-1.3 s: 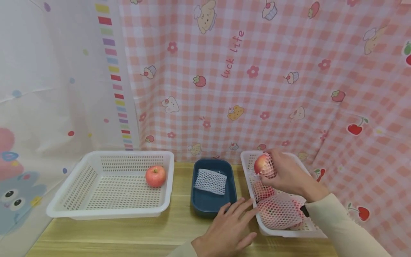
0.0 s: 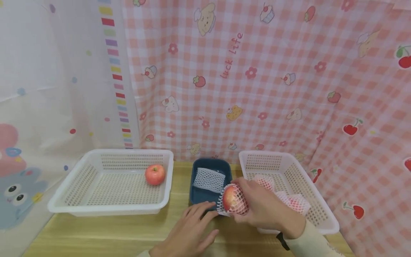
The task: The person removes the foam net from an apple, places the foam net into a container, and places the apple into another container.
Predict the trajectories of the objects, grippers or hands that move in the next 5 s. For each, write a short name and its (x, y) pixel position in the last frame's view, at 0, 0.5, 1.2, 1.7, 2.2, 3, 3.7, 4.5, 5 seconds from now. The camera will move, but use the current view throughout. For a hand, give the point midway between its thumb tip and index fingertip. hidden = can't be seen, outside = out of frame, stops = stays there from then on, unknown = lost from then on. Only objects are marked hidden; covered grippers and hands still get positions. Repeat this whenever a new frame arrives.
red-yellow apple: (234, 198) (220, 216) (211, 232) (210, 233) (211, 233) (212, 229) (207, 234) (203, 226) (200, 224)
white foam net: (236, 200) (223, 217) (212, 234) (211, 235) (212, 234) (215, 229) (217, 232) (216, 226) (214, 223)
left hand: (217, 218) (202, 217) (199, 221) (201, 223) (201, 225) (204, 221) (212, 228) (212, 223) (209, 221)
right hand: (229, 196) (215, 211) (205, 228) (203, 230) (208, 229) (208, 224) (207, 225) (206, 217) (207, 216)

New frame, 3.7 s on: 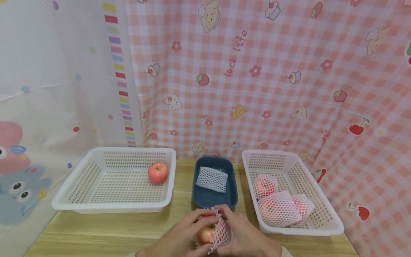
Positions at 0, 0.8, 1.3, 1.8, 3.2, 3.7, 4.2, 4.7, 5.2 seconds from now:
red-yellow apple: (210, 233) (206, 226) (203, 223) (200, 221) (193, 212) (194, 212) (192, 210) (190, 207) (186, 201)
white foam net: (220, 231) (219, 226) (217, 222) (220, 218) (219, 178) (210, 175) (205, 184) (207, 190) (209, 193)
left hand: (215, 228) (215, 222) (212, 220) (209, 216) (201, 207) (203, 207) (201, 206) (198, 202) (193, 196)
right hand: (210, 224) (209, 216) (210, 215) (214, 208) (220, 170) (214, 165) (207, 183) (207, 191) (211, 194)

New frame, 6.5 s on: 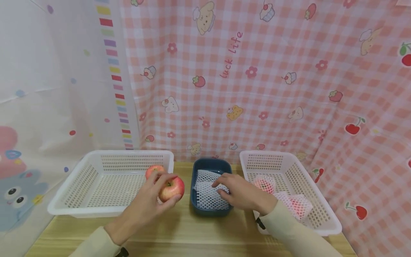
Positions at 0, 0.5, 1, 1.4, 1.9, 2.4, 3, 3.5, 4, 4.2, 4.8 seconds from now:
red-yellow apple: (171, 189) (156, 174) (145, 166) (139, 163) (136, 164) (136, 170) (130, 180) stops
left hand: (179, 184) (164, 169) (153, 162) (148, 156) (145, 155) (145, 166) (142, 170) (146, 164) (165, 169) (174, 173) (199, 187)
right hand: (214, 187) (224, 180) (233, 177) (240, 175) (249, 172) (259, 171) (265, 170) (262, 172) (259, 176) (259, 178) (257, 186)

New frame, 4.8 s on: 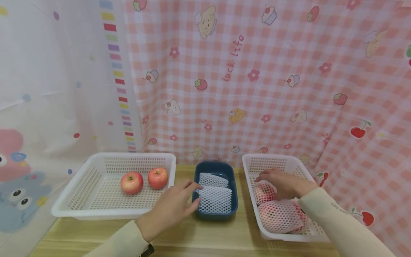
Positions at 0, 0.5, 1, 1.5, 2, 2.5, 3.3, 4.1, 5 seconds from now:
red apple: (264, 193) (264, 193) (263, 194) (263, 194) (264, 195) (264, 194) (264, 190) (262, 176) (263, 174)
white foam net: (265, 192) (265, 192) (263, 194) (263, 194) (264, 195) (264, 194) (263, 191) (260, 177) (261, 176)
left hand: (201, 191) (221, 202) (242, 212) (254, 213) (257, 208) (257, 207) (257, 206) (255, 207) (253, 208)
right hand: (260, 190) (256, 193) (258, 194) (260, 193) (260, 192) (259, 195) (260, 189) (255, 175) (258, 174)

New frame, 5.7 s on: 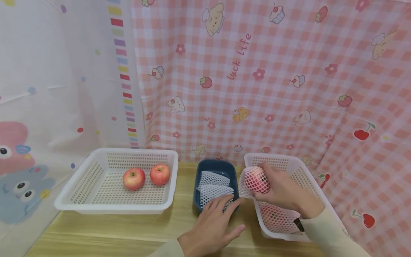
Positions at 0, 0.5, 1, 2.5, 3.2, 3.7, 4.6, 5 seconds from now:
red apple: (257, 180) (248, 192) (241, 200) (219, 230) (215, 234) (213, 233) (215, 227) (213, 226)
white foam net: (254, 181) (245, 194) (238, 202) (216, 233) (211, 236) (209, 235) (211, 228) (215, 226)
left hand: (240, 209) (226, 208) (219, 208) (201, 211) (198, 217) (196, 220) (198, 221) (205, 220)
right hand: (250, 178) (242, 190) (234, 199) (213, 228) (209, 232) (208, 229) (208, 222) (208, 222)

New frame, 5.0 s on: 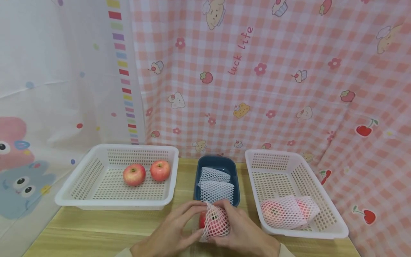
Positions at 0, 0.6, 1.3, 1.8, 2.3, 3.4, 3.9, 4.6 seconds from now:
red apple: (213, 222) (209, 221) (204, 219) (199, 217) (196, 214) stops
white foam net: (216, 221) (218, 220) (215, 217) (216, 213) (218, 209) (218, 180) (215, 165) (212, 174)
right hand: (208, 217) (210, 215) (212, 218) (216, 209) (219, 198) (225, 170) (223, 157) (218, 171)

